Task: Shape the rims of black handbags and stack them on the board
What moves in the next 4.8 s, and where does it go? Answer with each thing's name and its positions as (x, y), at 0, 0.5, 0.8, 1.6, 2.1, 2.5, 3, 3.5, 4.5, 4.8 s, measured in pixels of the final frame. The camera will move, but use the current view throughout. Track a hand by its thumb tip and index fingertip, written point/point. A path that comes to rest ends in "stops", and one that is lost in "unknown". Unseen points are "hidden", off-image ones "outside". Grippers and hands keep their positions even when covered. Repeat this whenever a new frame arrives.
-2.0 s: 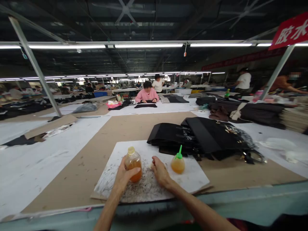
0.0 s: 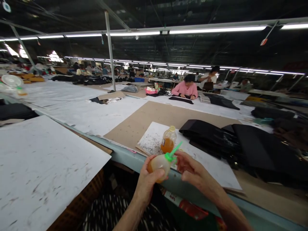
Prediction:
round translucent glue squeeze bottle: (159, 167) (160, 171) (160, 170) (159, 177) (161, 196) (158, 192) (156, 173) (153, 175) (143, 195) (140, 208)
green nozzle cap: (171, 154) (172, 158) (164, 156) (163, 164) (165, 169) (163, 166) (159, 161) (159, 158) (148, 166) (155, 152)
left hand: (164, 171)/(157, 157) (167, 178)/(159, 163) (172, 181)/(160, 162) (168, 185)/(163, 177) (167, 191)/(168, 185) (148, 169)/(172, 186) (167, 184)/(160, 167) (156, 183)/(155, 163) (135, 180)/(158, 191) (129, 190)/(153, 206)
right hand: (179, 173)/(173, 154) (168, 152)/(170, 164) (161, 149)/(165, 161) (160, 154)/(164, 167) (160, 158)/(168, 170) (159, 154)/(163, 167) (154, 151)/(161, 163) (155, 149)/(161, 160) (145, 153)/(148, 166) (152, 140)/(153, 155)

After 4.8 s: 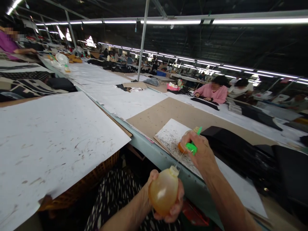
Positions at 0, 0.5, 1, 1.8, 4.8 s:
clear plastic bottle of amber glue: (185, 143) (185, 143) (185, 143) (185, 143) (189, 138)
round translucent glue squeeze bottle: (165, 191) (170, 179) (167, 167) (173, 173) hidden
green nozzle cap: (193, 146) (202, 132) (206, 154) (209, 168) (214, 169)
left hand: (155, 172)/(178, 194) (171, 186)/(180, 173) (176, 181)/(172, 161) (181, 182)/(174, 164) unknown
right hand: (188, 135)/(186, 149) (205, 113)/(193, 129) unknown

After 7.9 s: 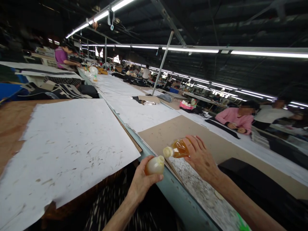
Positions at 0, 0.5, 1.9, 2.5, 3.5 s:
clear plastic bottle of amber glue: (179, 150) (183, 149) (188, 149) (189, 149) (190, 147)
round translucent glue squeeze bottle: (155, 166) (157, 169) (162, 172) (162, 172) (162, 175)
left hand: (162, 177)/(155, 158) (165, 180)/(158, 160) (170, 185)/(161, 163) (171, 185)/(162, 162) (172, 188)/(162, 163)
right hand: (187, 154)/(182, 141) (192, 153)/(186, 141) (196, 153)/(193, 142) (198, 153)/(193, 142) (201, 150)/(196, 139)

